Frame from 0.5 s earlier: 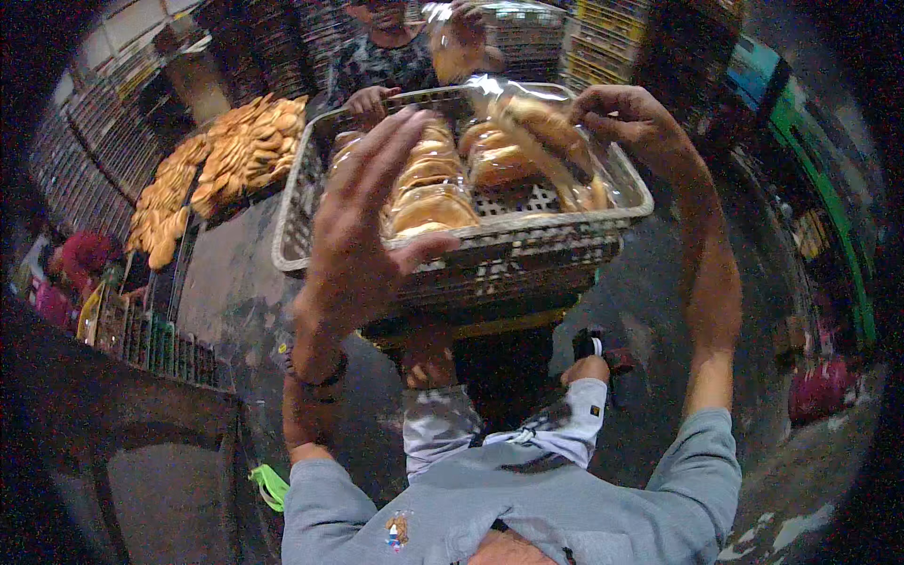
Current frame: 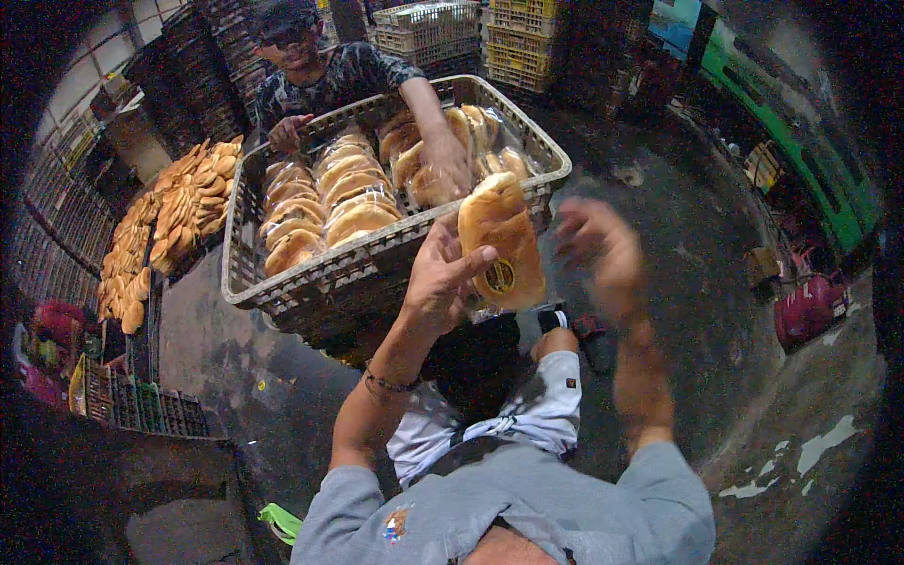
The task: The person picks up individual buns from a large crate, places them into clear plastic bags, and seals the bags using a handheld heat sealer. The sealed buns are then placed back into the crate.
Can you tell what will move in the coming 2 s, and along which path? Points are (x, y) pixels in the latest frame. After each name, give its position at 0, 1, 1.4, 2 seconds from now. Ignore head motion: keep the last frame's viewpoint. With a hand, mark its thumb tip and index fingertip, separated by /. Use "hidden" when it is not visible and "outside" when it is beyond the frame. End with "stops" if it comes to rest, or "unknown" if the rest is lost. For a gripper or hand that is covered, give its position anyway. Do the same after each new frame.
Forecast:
bun in clear plastic bag: (501, 243) (490, 284) (492, 333) (481, 309)
left hand: (500, 249)/(482, 203) (507, 320)/(502, 254) (484, 283)/(489, 290) (492, 302)/(493, 280)
right hand: (569, 221)/(568, 211) (511, 298)/(522, 246) (528, 316)/(518, 294) (521, 297)/(529, 279)

